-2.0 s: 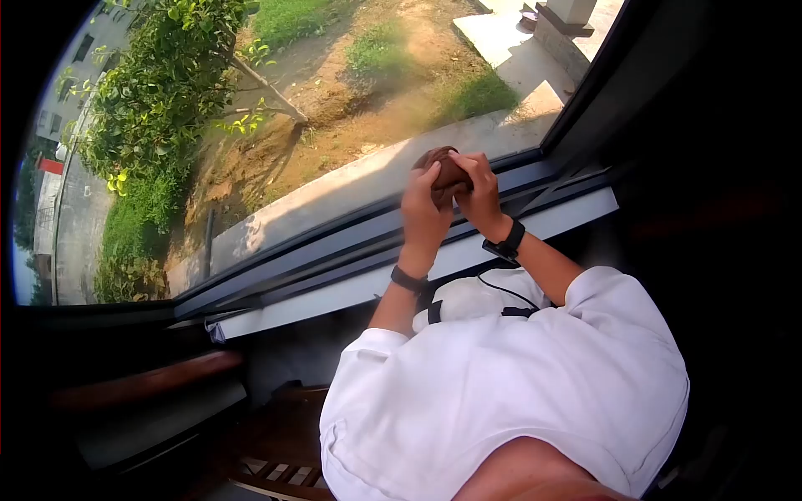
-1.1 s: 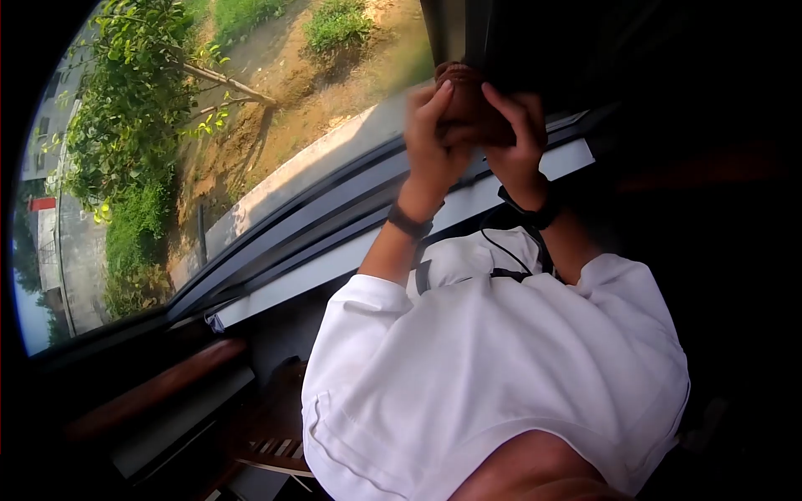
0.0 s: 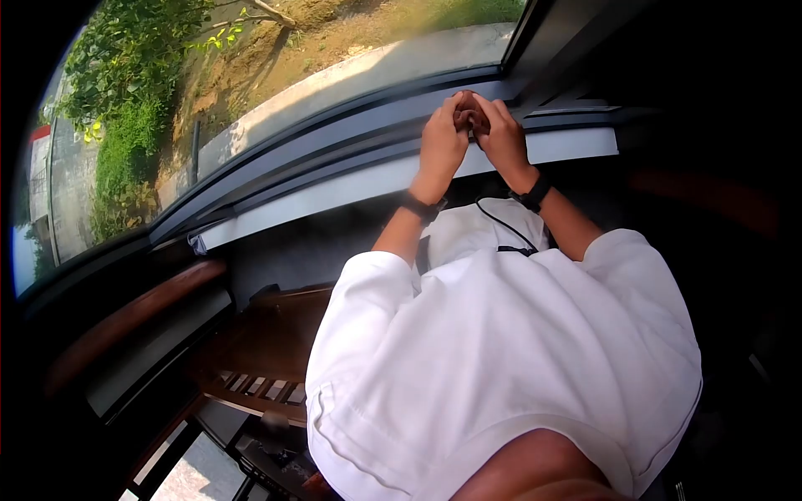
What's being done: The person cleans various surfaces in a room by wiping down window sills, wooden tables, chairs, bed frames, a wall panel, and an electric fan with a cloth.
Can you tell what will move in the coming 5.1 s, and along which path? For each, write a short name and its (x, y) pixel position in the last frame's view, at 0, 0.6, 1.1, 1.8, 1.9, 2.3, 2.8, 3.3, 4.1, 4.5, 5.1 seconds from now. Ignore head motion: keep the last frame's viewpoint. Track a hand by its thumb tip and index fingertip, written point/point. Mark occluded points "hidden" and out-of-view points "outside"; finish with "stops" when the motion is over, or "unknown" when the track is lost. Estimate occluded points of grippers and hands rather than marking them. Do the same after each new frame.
brown cleaning cloth: (470, 115) (469, 114) (444, 196) (580, 415) (593, 412) (618, 403) (661, 370) (659, 370) (696, 339) (690, 345) (706, 333)
left hand: (459, 121)/(464, 101) (463, 122)/(454, 100) (443, 203)/(425, 195) (576, 404)/(567, 431) (595, 402)/(584, 425) (620, 393)/(607, 409) (663, 365)/(654, 375) (658, 363)/(645, 380) (696, 333)/(687, 347) (690, 343)/(679, 354) (703, 330)/(695, 342)
right hand: (476, 121)/(474, 96) (479, 115)/(466, 94) (448, 193)/(432, 185) (580, 406)/(559, 426) (591, 406)/(573, 425) (606, 408)/(599, 413) (655, 368)/(648, 376) (659, 366)/(644, 384) (695, 337)/(685, 349) (688, 345)/(681, 352) (707, 329)/(702, 335)

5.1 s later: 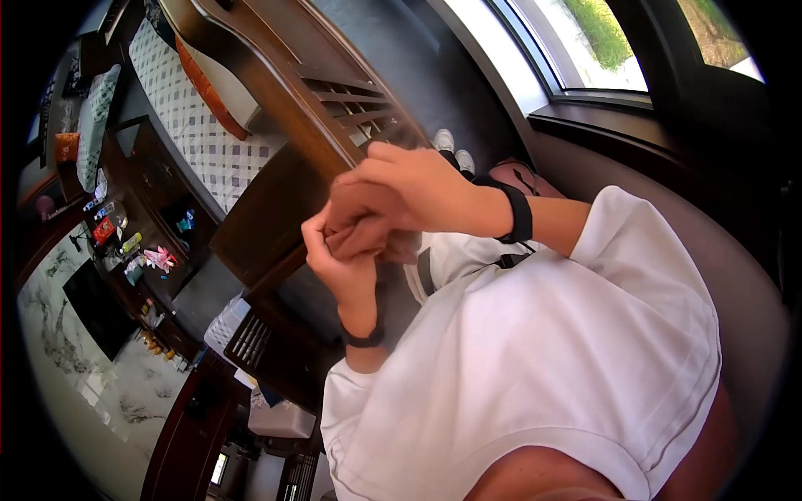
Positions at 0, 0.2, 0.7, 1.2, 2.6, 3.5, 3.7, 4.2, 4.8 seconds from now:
brown cleaning cloth: (365, 223) (362, 215) (387, 294) (329, 235) (322, 244) (229, 246) (238, 247) (222, 248) (248, 217)
left hand: (366, 213)/(331, 203) (359, 211)/(330, 200) (391, 298)/(369, 275) (324, 243)/(321, 229) (325, 250)/(314, 242) (230, 252)/(225, 242) (236, 250)/(234, 245) (221, 250)/(218, 246) (242, 219)/(243, 214)
right hand: (374, 214)/(350, 186) (368, 211)/(352, 183) (403, 292)/(387, 270) (332, 238)/(327, 223) (328, 249)/(322, 237) (235, 249)/(228, 239) (241, 250)/(239, 244) (227, 249)/(223, 244) (253, 218)/(249, 213)

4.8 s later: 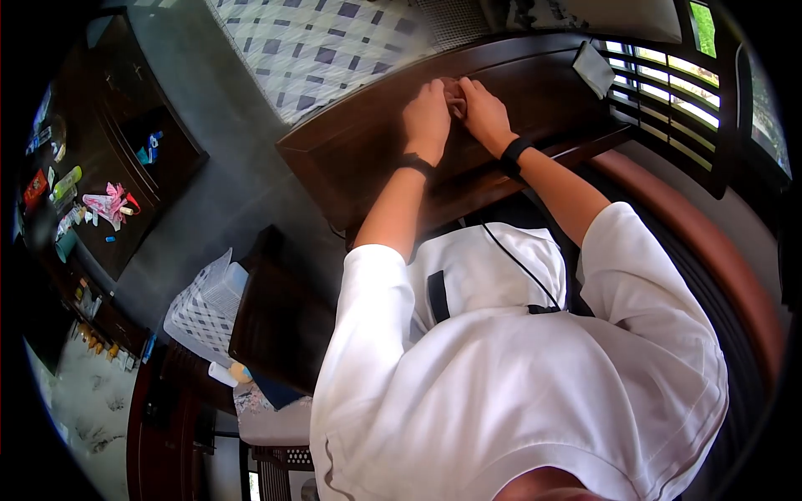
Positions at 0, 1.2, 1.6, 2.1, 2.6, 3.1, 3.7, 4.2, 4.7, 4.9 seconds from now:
brown cleaning cloth: (454, 98) (515, 92) (520, 132) (576, 112) (522, 139) (411, 181) (326, 191) (327, 201) (316, 196) (298, 164)
left hand: (438, 97)/(439, 90) (502, 91)/(502, 86) (507, 133)/(508, 125) (567, 108)/(565, 105) (514, 135)/(514, 138) (401, 185)/(403, 183) (313, 193)/(314, 189) (318, 203)/(318, 200) (303, 199)/(303, 192) (281, 165)/(283, 159)
right hand: (459, 104)/(463, 92) (522, 96)/(521, 84) (529, 132)/(526, 123) (582, 110)/(581, 101) (531, 134)/(526, 127) (407, 179)/(413, 169) (334, 192)/(334, 181) (334, 198)/(334, 190) (307, 201)/(323, 188) (306, 155)/(307, 150)

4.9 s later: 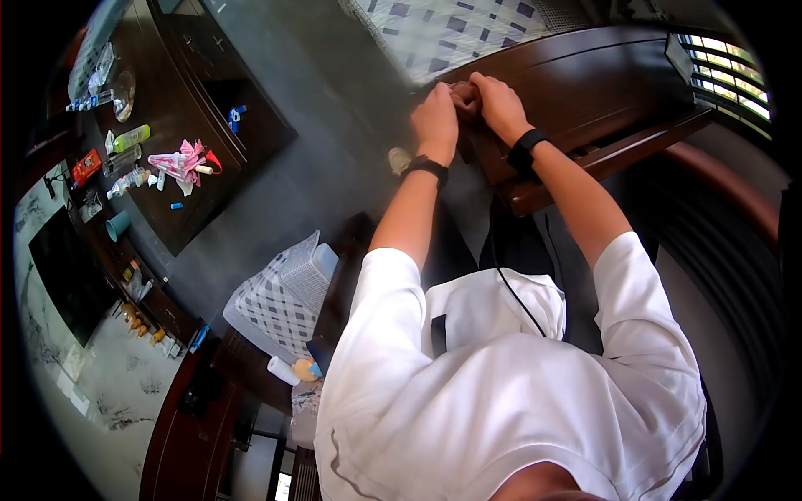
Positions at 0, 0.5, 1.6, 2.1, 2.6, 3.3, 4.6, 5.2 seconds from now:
brown cleaning cloth: (465, 99) (451, 118) (158, 52) (160, 97) (163, 111) (165, 91) (166, 114) (176, 90)
left hand: (446, 97)/(447, 93) (443, 131)/(437, 114) (160, 50)/(163, 49) (167, 92)/(166, 98) (170, 106)/(169, 114) (169, 89)/(168, 95) (169, 113)/(168, 120) (182, 86)/(181, 94)
right hand: (476, 91)/(475, 87) (461, 117)/(461, 108) (162, 44)/(147, 44) (157, 92)/(151, 100) (160, 108)/(158, 112) (164, 89)/(161, 93) (164, 109)/(160, 116) (174, 84)/(170, 90)

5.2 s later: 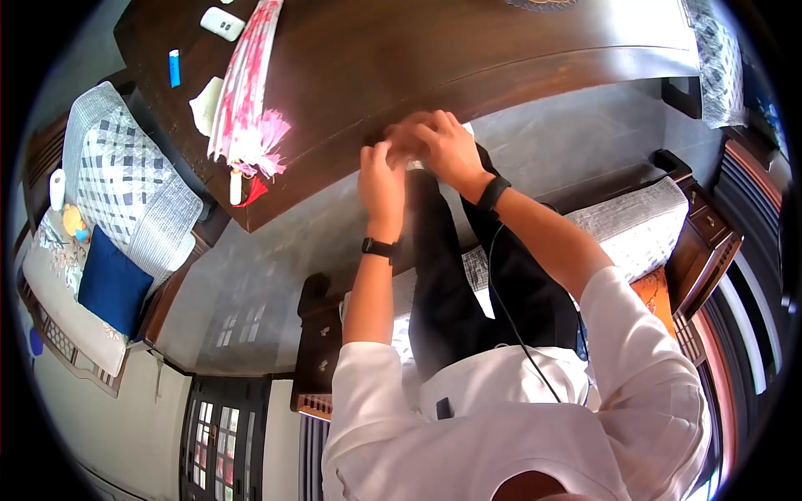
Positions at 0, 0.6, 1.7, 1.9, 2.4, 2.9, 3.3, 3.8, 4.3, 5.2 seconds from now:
brown cleaning cloth: (406, 139) (526, 54) (548, 29) (533, 18) (574, 4) (597, 57) outside (636, 56) (652, 2) (662, 28)
left hand: (404, 156)/(391, 145) (520, 68)/(505, 56) (546, 32)/(529, 18) (528, 18)/(506, 7) (571, 9)/outside (587, 69)/(581, 55) (614, 1)/outside (634, 70)/(628, 57) (648, 3)/outside (659, 38)/(653, 28)
right hand: (421, 144)/(413, 131) (540, 61)/(537, 43) (560, 33)/(557, 16) (551, 14)/(547, 7) (586, 6)/outside (607, 59)/(603, 46) (629, 0)/outside (642, 62)/(639, 48) (656, 5)/outside (669, 33)/(665, 22)

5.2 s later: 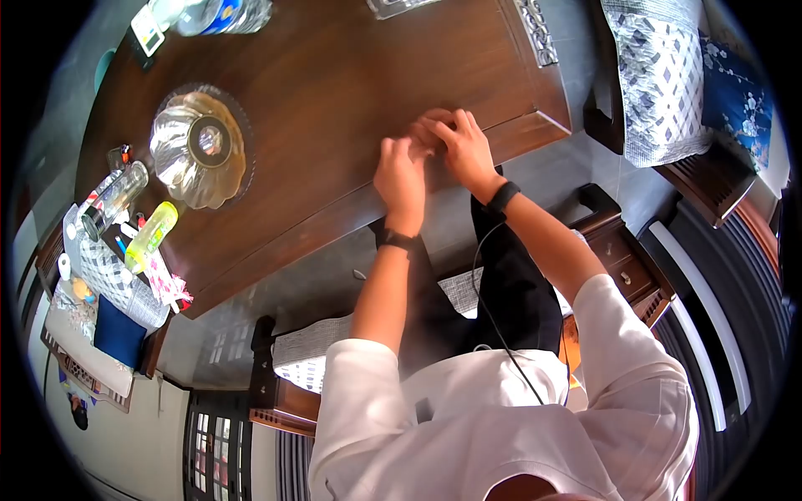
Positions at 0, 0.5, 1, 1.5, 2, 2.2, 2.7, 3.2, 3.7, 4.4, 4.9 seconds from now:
brown cleaning cloth: (426, 133) (546, 93) (554, 122) (552, 92) (557, 230) (600, 245) (714, 277) (726, 233) (731, 219) (740, 210) (742, 210)
left hand: (423, 151)/(410, 141) (543, 107)/(529, 96) (547, 137)/(539, 124) (551, 103)/(538, 94) (544, 236)/(535, 224) (587, 246)/(579, 230) (714, 282)/(720, 267) (725, 231)/(729, 225) (732, 216)/(734, 211) (741, 211)/(743, 204) (739, 216)/(740, 208)
right hand: (434, 139)/(427, 122) (557, 99)/(552, 84) (564, 128)/(559, 113) (560, 97)/(558, 83) (574, 237)/(572, 224) (615, 262)/(622, 245) (704, 284)/(717, 275) (720, 243)/(729, 236) (727, 228)/(732, 220) (735, 220)/(739, 213) (742, 217)/(745, 209)

